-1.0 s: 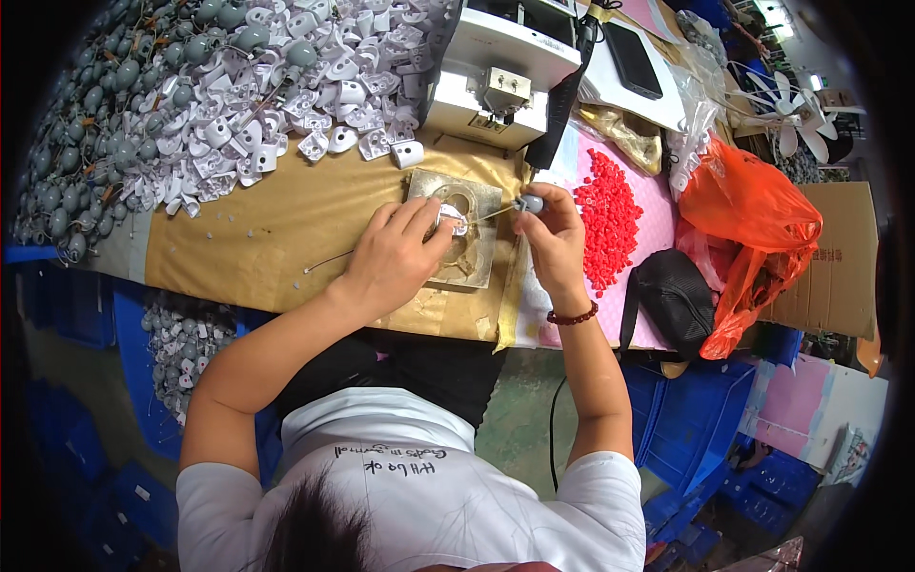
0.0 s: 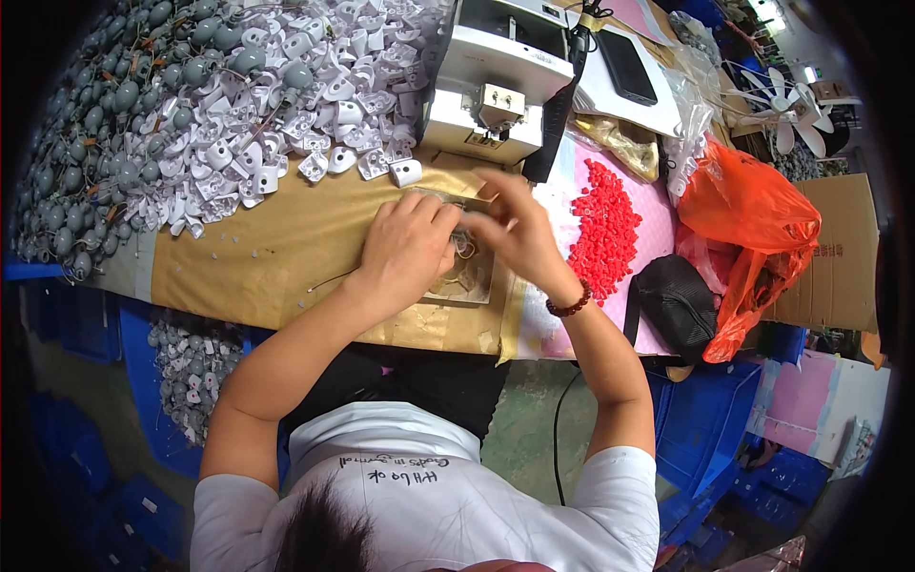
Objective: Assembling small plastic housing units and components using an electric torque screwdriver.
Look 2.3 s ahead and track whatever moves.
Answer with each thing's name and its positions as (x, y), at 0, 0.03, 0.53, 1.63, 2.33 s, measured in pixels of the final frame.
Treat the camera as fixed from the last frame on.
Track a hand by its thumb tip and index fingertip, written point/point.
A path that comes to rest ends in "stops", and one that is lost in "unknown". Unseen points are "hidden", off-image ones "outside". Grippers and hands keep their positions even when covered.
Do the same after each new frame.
black electric screwdriver: (556, 116) (556, 116) (617, 102) (595, 124) (509, 187)
right hand: (478, 212)/(491, 170) (486, 202)/(502, 160) (582, 113)/(602, 107) (475, 170)/(526, 131) (446, 231)/(482, 177)

